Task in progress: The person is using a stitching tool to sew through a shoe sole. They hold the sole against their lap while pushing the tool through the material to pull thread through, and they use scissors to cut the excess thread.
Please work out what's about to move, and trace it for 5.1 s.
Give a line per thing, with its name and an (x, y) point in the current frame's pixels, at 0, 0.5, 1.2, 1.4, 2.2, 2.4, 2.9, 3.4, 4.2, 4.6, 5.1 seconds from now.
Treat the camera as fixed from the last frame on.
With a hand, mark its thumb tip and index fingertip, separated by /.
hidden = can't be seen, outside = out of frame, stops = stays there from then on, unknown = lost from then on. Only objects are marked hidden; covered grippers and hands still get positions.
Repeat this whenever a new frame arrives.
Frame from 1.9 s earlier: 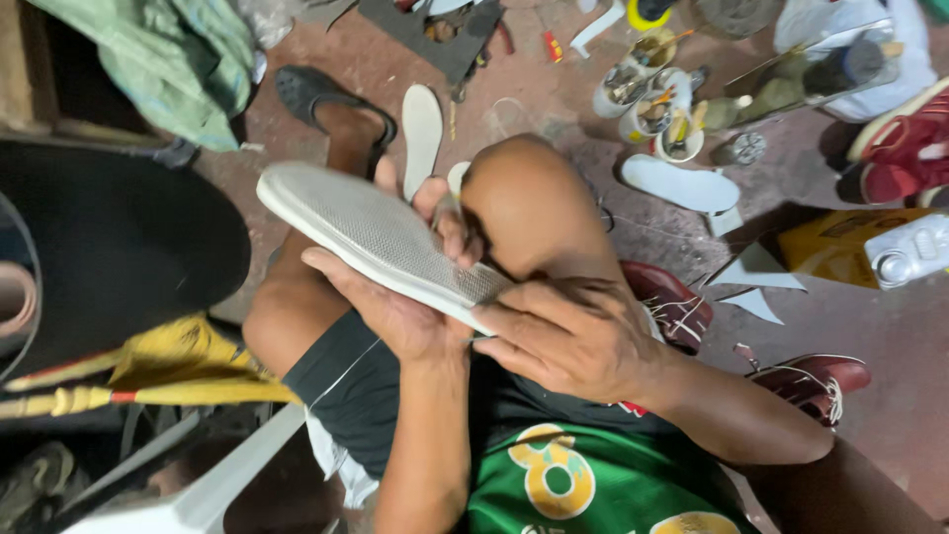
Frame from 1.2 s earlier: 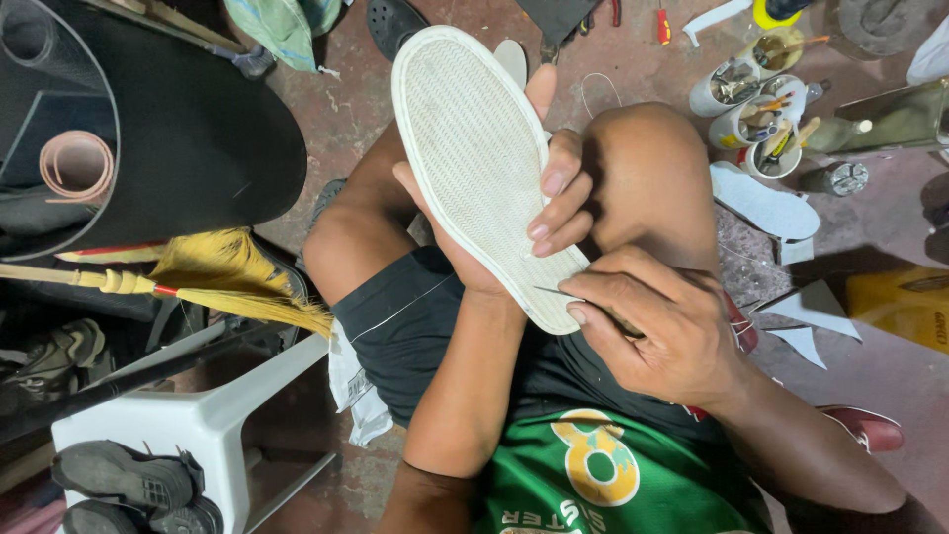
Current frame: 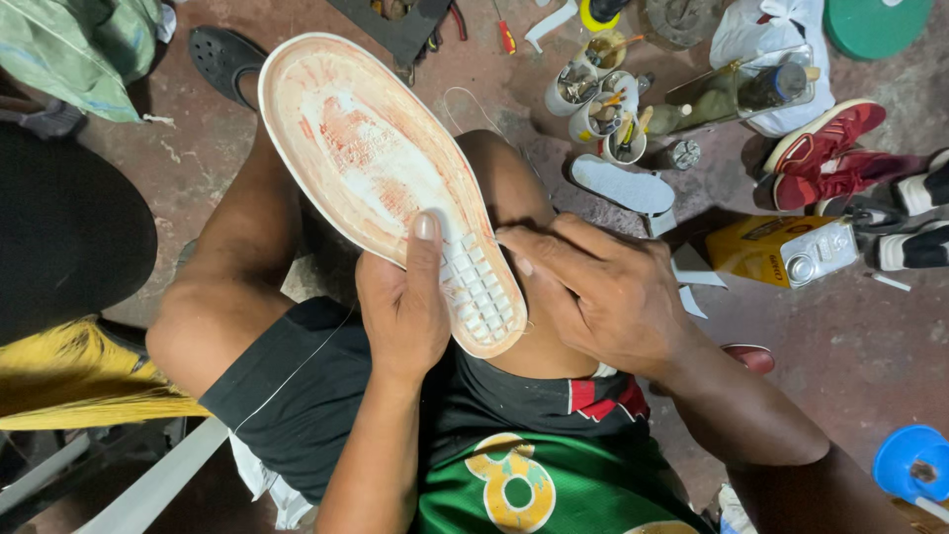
white rubber shoe sole: (393, 190) (412, 191) (430, 177) (434, 172) (443, 185) (447, 189) (450, 183) (443, 203) stops
wooden-handled stitching awl: (537, 267) (555, 251) (543, 245) (539, 241) (537, 218) (543, 216) (557, 212) (585, 227) (586, 205) (573, 207) (558, 208)
left hand: (422, 226)/(445, 205) (427, 223)/(451, 219) (443, 206)/(465, 199) (440, 197)/(474, 192) (462, 222)/(466, 212) (463, 220)/(467, 213) (456, 212)/(479, 206) (453, 229)/(461, 227) (453, 232)/(464, 229) (459, 233)/(460, 223) (461, 231)/(469, 228)
right hand: (531, 269)/(507, 234) (531, 253)/(517, 232) (489, 282)/(530, 251) (488, 278)/(533, 254) (552, 235)/(531, 202) (550, 239)/(531, 203) (522, 241)/(542, 230) (565, 218)/(549, 188) (554, 204)/(541, 186) (556, 236)/(534, 209) (540, 218)/(540, 214)

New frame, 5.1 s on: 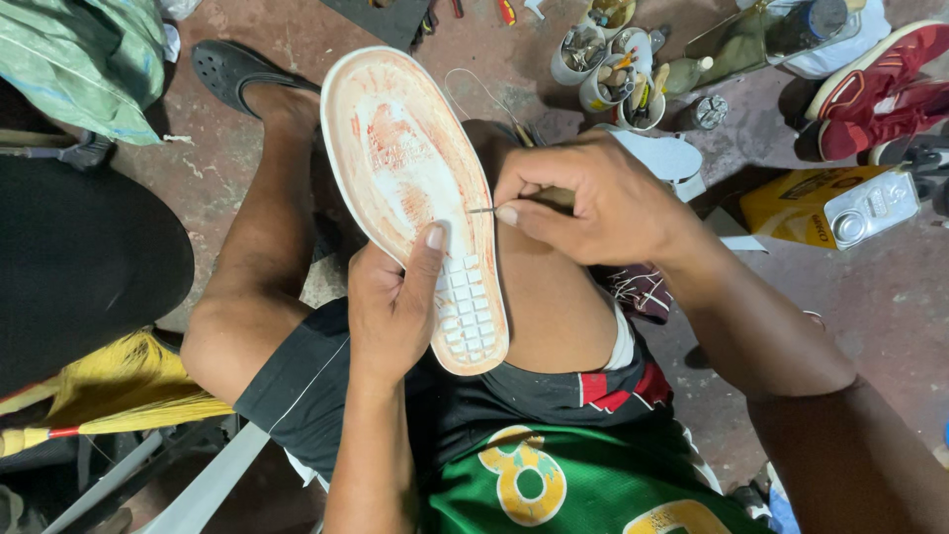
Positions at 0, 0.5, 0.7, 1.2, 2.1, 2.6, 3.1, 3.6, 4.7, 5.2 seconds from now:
white rubber shoe sole: (421, 202) (411, 184) (416, 189) (411, 176) (397, 180) (384, 174) (399, 180) (407, 181) (390, 175) (381, 172)
wooden-handled stitching awl: (534, 200) (557, 213) (519, 218) (553, 191) (491, 214) (495, 222) (498, 230) (525, 215) hidden hidden
left hand: (436, 232)/(447, 227) (427, 218)/(439, 204) (432, 218)/(440, 207) (418, 202)/(434, 191) (416, 211)/(419, 197) (385, 202)/(408, 185) (415, 207)/(417, 191) (425, 211)/(427, 194) (412, 205)/(417, 196) (403, 195)/(407, 173)
right hand: (514, 212)/(517, 207) (534, 217)/(518, 192) (525, 227)/(504, 200) (527, 232)/(534, 225) (503, 230)/(498, 203) (845, 383)/(776, 371) (509, 244)/(498, 219) (519, 222)/(504, 210) (505, 253)/(489, 217) (586, 266)/(589, 267)

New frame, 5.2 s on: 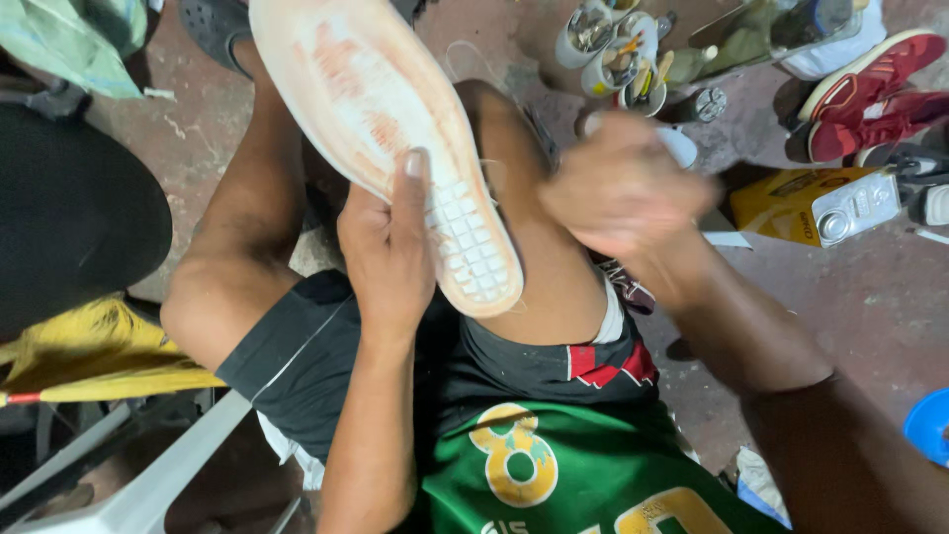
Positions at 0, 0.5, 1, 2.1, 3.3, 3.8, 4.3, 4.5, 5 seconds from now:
white rubber shoe sole: (397, 136) (414, 143) (408, 147) (408, 148) (379, 139) (268, 144) (233, 200) (234, 195) (238, 187)
wooden-handled stitching awl: hidden (538, 211) hidden (606, 205) hidden (411, 213) (395, 161) (373, 197) (380, 225)
left hand: (420, 160)/(423, 139) (431, 163)/(426, 146) (427, 166)/(427, 151) (423, 151)/(409, 121) (388, 167)/(394, 147) (273, 181)/(308, 163) (206, 214)/(265, 156) (219, 225)/(281, 159) (221, 236)/(296, 164)
right hand: (612, 233)/(612, 236) (527, 216)/(509, 190) (534, 236)/(509, 188) (570, 199)/(561, 182) (815, 405)/(806, 389) (375, 237)/(381, 189) (367, 177)/(364, 164) (360, 200)/(339, 183) (367, 219)/(340, 208)

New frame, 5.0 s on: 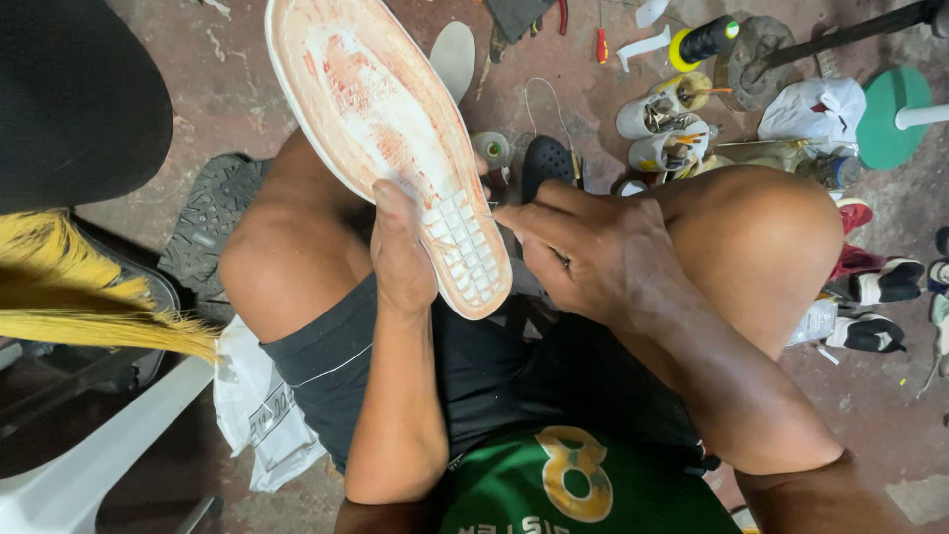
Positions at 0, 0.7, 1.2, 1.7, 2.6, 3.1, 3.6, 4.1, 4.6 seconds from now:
white rubber shoe sole: (397, 144) (451, 179) (437, 155) (360, 133) (358, 185) (405, 141) (420, 156) (369, 168) (383, 173)
wooden-handled stitching awl: (541, 245) (555, 240) (529, 238) (557, 319) (515, 289) (526, 265) (544, 227) (525, 241) (503, 257)
left hand: (370, 190)/(452, 144) (476, 183)/(507, 125) (420, 151)/(489, 134) (329, 101)/(365, 68) (390, 179)/(406, 173) (411, 158)/(422, 126) (383, 167)/(438, 110) (303, 173)/(394, 116) (311, 180)/(410, 127)
right hand: (525, 233)/(506, 212) (523, 253)/(532, 255) (498, 283)/(514, 221) (488, 344)/(549, 312) (471, 302)/(481, 278) (475, 273)/(505, 237) (503, 229)/(512, 228) (531, 232)/(530, 224) (487, 250)/(478, 232)

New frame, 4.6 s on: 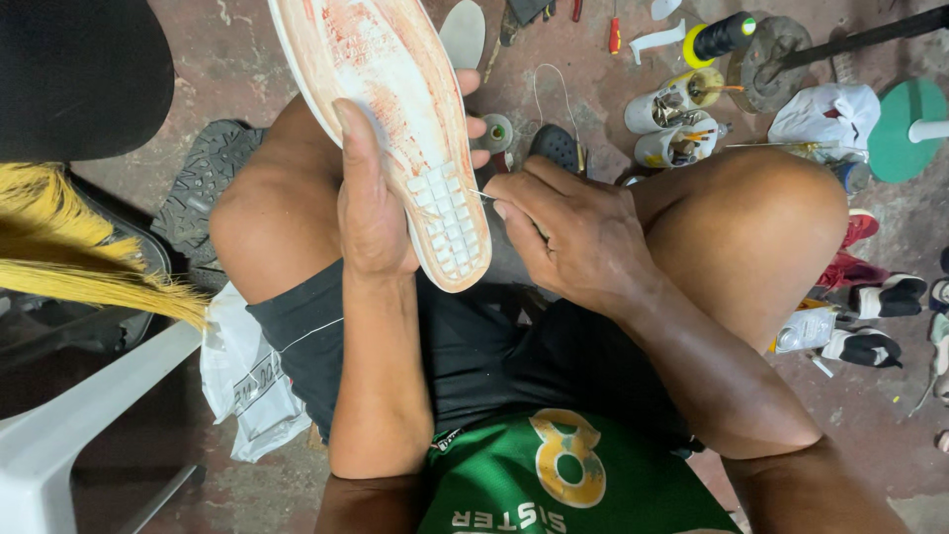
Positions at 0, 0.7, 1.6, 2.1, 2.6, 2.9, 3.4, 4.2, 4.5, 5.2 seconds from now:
white rubber shoe sole: (403, 116) (405, 118) (425, 124) (415, 128) (434, 138) (442, 133) (456, 135) (406, 95) (398, 110) (396, 116)
wooden-handled stitching awl: (519, 217) (553, 205) (528, 213) (537, 230) (547, 221) (548, 218) (541, 224) (544, 218) (545, 216) (531, 219)
left hand: (330, 112)/(434, 73) (335, 106)/(428, 65) (371, 103)/(460, 80) (345, 106)/(441, 71) (367, 100)/(459, 83) (382, 97)/(470, 78) (400, 84)/(493, 83) (357, 66)/(429, 40) (306, 83)/(410, 37) (306, 95)/(419, 51)
right hand: (503, 209)/(496, 189) (526, 205)/(523, 192) (501, 213)/(500, 201) (519, 223)/(495, 201) (521, 224)/(503, 216) (523, 221)/(506, 205) (498, 242)/(529, 224) (601, 129)/(604, 136) (517, 215)/(514, 203) (508, 212)/(496, 197)

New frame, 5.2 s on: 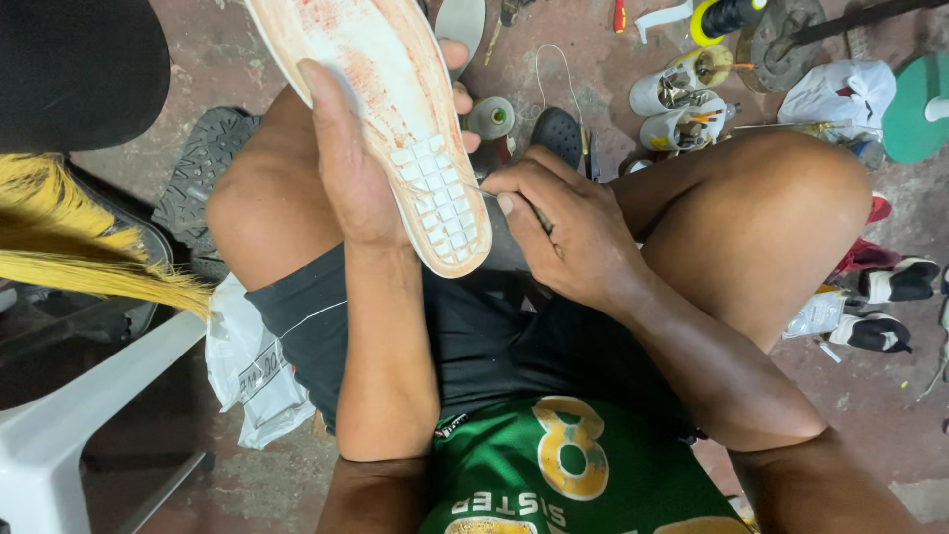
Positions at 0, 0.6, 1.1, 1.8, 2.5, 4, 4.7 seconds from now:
white rubber shoe sole: (389, 104) (387, 112) (422, 118) (408, 112) (413, 118) (417, 118) (439, 137)
left hand: (295, 84)/(410, 36) (288, 75)/(411, 41) (338, 75)/(436, 45) (325, 79)/(431, 47) (339, 81)/(437, 59) (344, 76)/(443, 65) (379, 73)/(462, 64)
right hand: (505, 201)/(492, 185) (513, 214)/(491, 192) (497, 207)/(498, 202) (518, 215)/(500, 192) (516, 213)/(499, 194) (513, 221)/(497, 203) (496, 226)/(493, 231)

